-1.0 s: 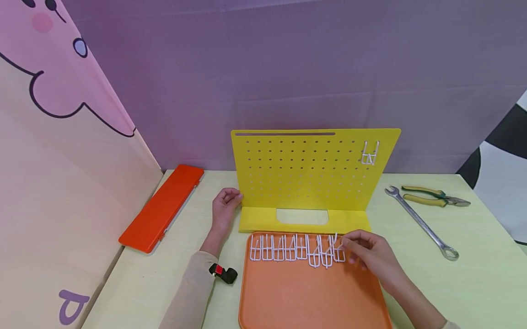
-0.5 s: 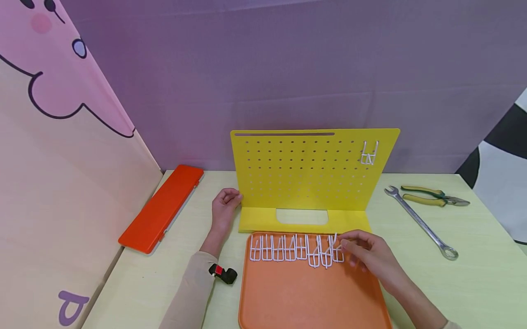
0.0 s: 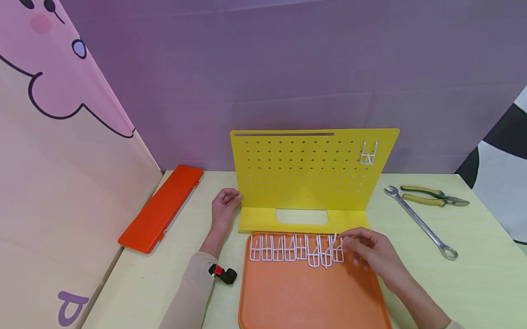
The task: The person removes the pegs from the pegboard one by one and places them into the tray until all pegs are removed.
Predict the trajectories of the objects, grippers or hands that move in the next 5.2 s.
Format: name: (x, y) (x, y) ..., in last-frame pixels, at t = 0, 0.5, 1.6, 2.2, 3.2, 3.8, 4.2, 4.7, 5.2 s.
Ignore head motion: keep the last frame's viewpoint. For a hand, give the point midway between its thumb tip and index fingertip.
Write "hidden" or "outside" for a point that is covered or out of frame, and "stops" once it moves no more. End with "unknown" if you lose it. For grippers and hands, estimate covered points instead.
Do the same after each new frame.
white wire peg hook: (368, 155) (368, 155) (368, 155) (368, 155) (368, 154) (369, 156) (371, 157) (368, 174) (362, 205)
right hand: (349, 235) (357, 220) (378, 182) (378, 165) (376, 162) (383, 161) (384, 164) (385, 176) (379, 196)

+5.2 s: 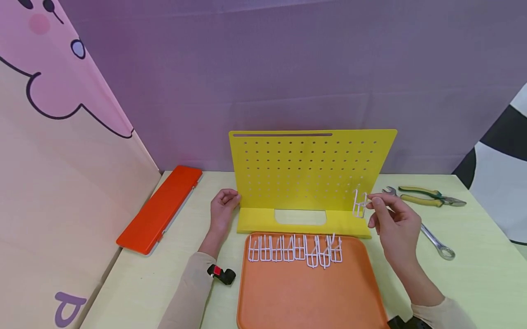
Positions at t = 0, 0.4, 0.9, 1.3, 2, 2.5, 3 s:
white wire peg hook: (360, 205) (359, 222) (358, 237) (354, 247) (349, 252) stops
right hand: (377, 196) (375, 211) (370, 224) (365, 231) (357, 238) stops

